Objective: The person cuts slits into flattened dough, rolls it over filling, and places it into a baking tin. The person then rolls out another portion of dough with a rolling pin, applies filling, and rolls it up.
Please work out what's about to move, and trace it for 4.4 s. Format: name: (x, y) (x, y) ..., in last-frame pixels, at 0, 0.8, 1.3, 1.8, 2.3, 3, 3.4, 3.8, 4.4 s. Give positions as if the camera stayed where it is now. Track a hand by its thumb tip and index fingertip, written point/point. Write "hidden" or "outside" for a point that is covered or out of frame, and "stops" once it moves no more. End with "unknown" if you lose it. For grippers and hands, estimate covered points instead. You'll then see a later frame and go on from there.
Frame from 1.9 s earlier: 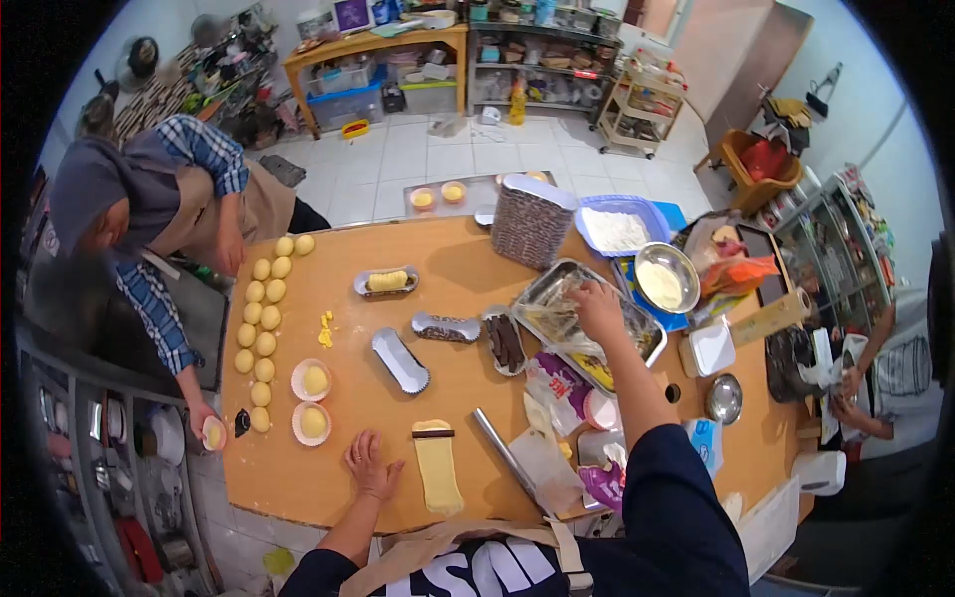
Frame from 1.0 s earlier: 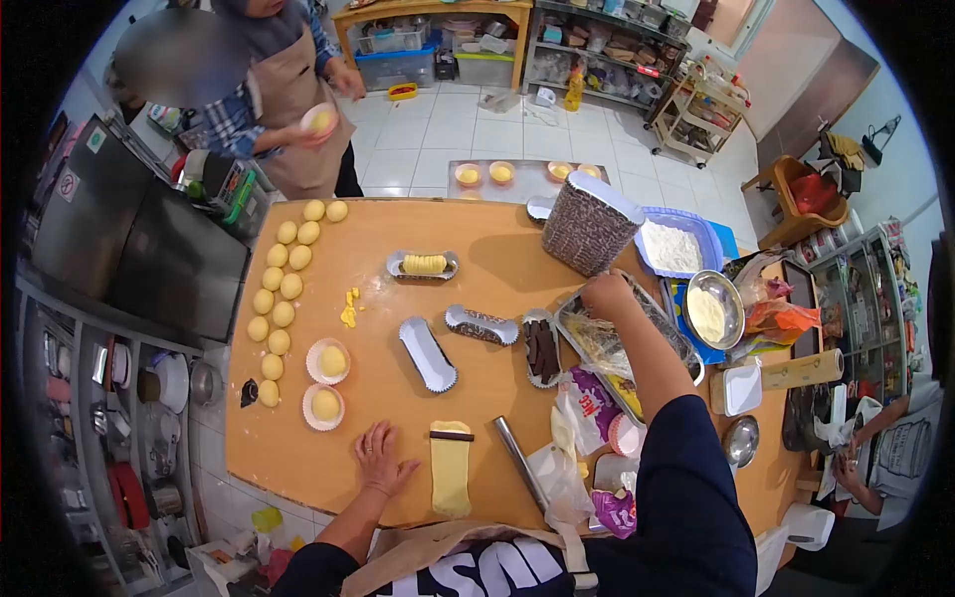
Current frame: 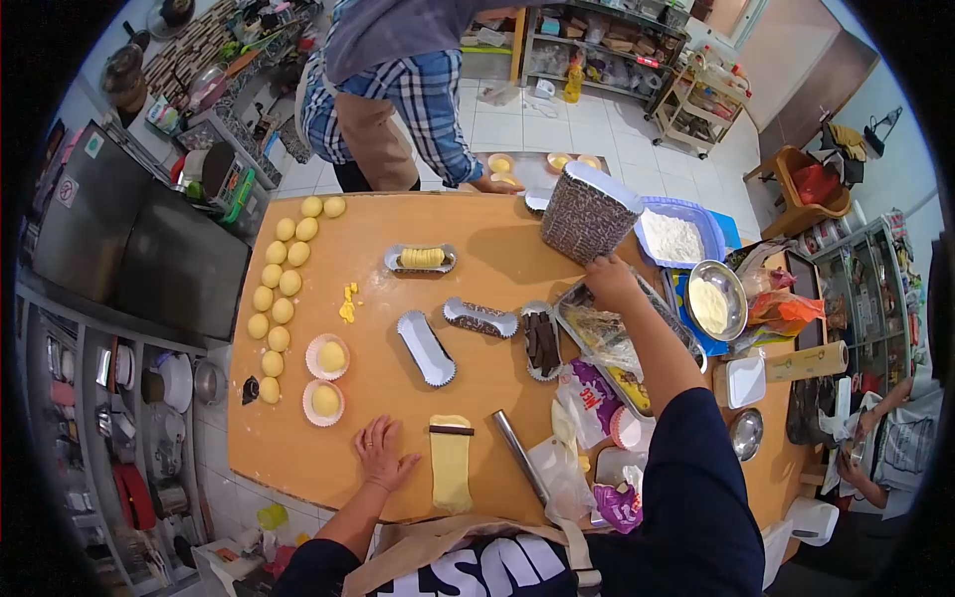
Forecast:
brown banana slice: hidden (484, 394) (448, 434) stops
crumpled white tissue: hidden hidden hidden hidden hidden (719, 508) (719, 508) (719, 508) (734, 490)
left hand: (420, 457)/(394, 425) (430, 446)/(408, 420) (428, 445)/(423, 429) (432, 456)/(425, 438) (429, 445)/(420, 428) (449, 495)/(449, 464) (459, 490)/(454, 457) stops
right hand: (598, 299)/(595, 287) (499, 398)/(503, 381) (470, 446)/(473, 431) (473, 454)/(477, 440) (469, 448)/(477, 436) (670, 466)/(680, 460) (687, 479)/(687, 480) (689, 472)/(686, 477) (738, 491)/(749, 495)

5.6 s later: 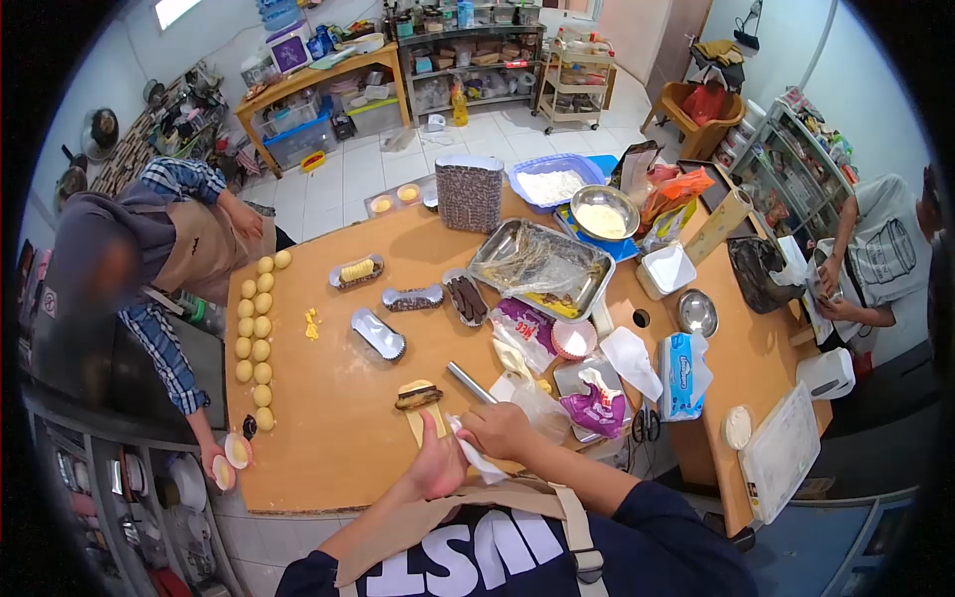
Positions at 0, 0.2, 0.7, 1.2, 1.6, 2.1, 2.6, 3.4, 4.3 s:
crumpled white tissue: (476, 454) (469, 448) (422, 425) (453, 425) (634, 355) (630, 366) stops
left hand: (427, 412)/(483, 419) (480, 468)/(470, 425) (402, 400)/(437, 390) (447, 411)/(465, 410) (458, 434)/(451, 410) (402, 390)/(407, 387) (408, 385)/(406, 385) (409, 400)/(404, 385) (408, 414)/(410, 397)
right hand: (462, 435)/(467, 426) (459, 424)/(466, 423) (435, 439)/(431, 434) (459, 437)/(458, 433) (637, 356)/(637, 350) (433, 381)/(427, 380) (426, 381)/(421, 380) (418, 379)/(418, 377) (426, 406)/(422, 391)

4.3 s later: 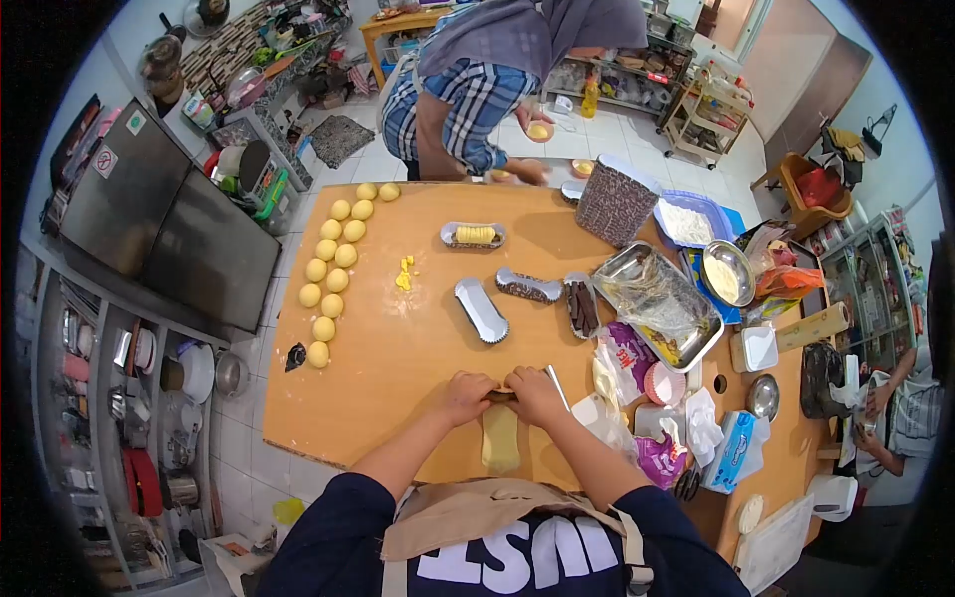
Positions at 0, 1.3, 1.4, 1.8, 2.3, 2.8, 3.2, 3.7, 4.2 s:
left hand: (488, 405)/(496, 389) (479, 466)/(487, 429) (469, 464)/(481, 429) (472, 459)/(477, 425) (498, 463)/(499, 429) (496, 458)/(499, 424) (486, 442)/(489, 419) (485, 422)/(493, 419) (469, 408)/(489, 420)
right hand: (508, 402)/(511, 387) (515, 449)/(510, 426) (519, 450)/(513, 428) (530, 440)/(531, 427) (513, 446)/(506, 425) (516, 444)/(506, 421) (514, 438)/(509, 417) (522, 433)/(520, 422) (513, 450)/(506, 425)

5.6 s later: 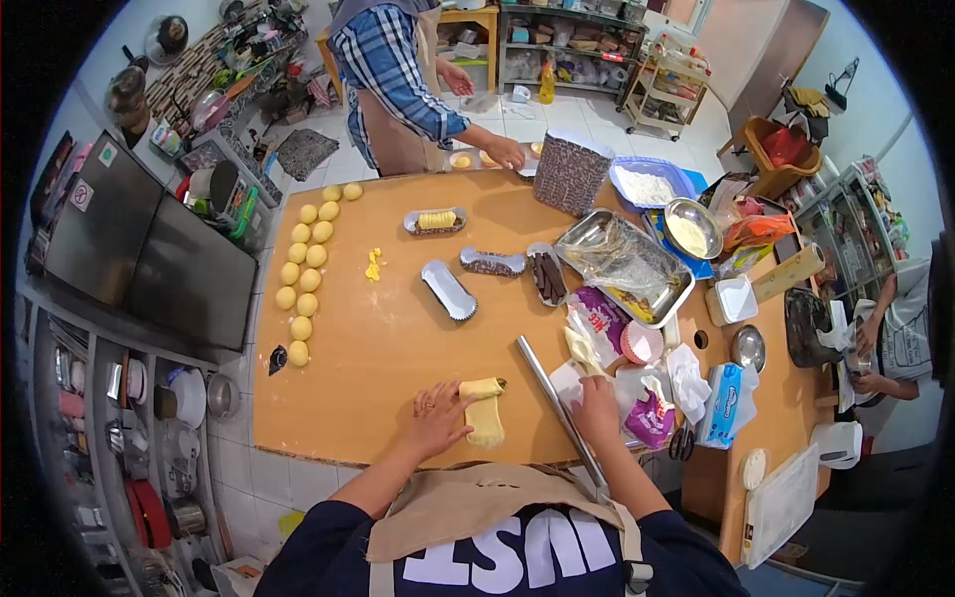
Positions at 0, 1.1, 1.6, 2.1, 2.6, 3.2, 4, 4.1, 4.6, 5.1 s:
translucent plastic dough scraper: (575, 387) (485, 412) (468, 415) (462, 405) (465, 412) (474, 415) stops
left hand: (469, 430)/(469, 396) (456, 443)/(464, 413) (452, 447)/(461, 414) (451, 446)/(460, 413) (451, 445)/(460, 414) (452, 449)/(464, 420) stops
right hand: (576, 402)/(583, 383) (489, 422)/(502, 403) (472, 426)/(482, 414) (467, 422)/(473, 409) (466, 426)/(472, 415) (477, 428)/(486, 419) (478, 427)/(484, 420) (483, 427)/(489, 419) (482, 421)/(488, 412) (486, 426)/(494, 420)

